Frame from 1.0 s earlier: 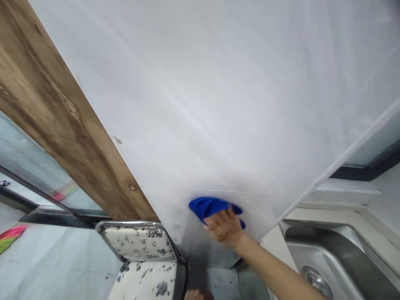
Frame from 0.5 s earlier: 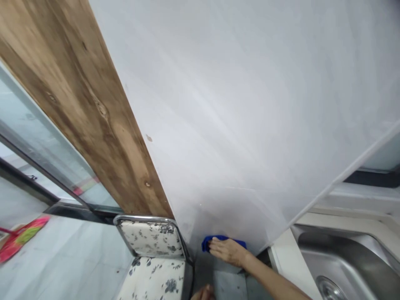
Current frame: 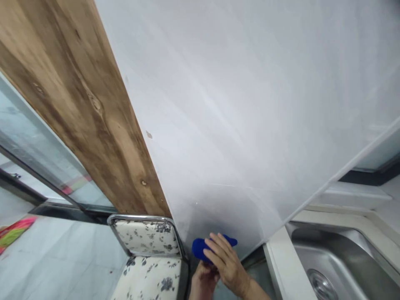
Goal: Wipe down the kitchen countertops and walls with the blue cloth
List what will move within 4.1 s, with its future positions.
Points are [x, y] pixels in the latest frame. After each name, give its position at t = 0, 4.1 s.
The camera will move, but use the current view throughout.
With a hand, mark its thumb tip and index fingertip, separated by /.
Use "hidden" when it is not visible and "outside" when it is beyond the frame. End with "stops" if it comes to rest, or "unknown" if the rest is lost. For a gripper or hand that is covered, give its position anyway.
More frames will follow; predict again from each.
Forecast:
blue cloth: [210, 247] [317, 296]
left hand: [206, 260]/[218, 256] [300, 262]/[288, 250]
right hand: [215, 262]/[204, 252] outside

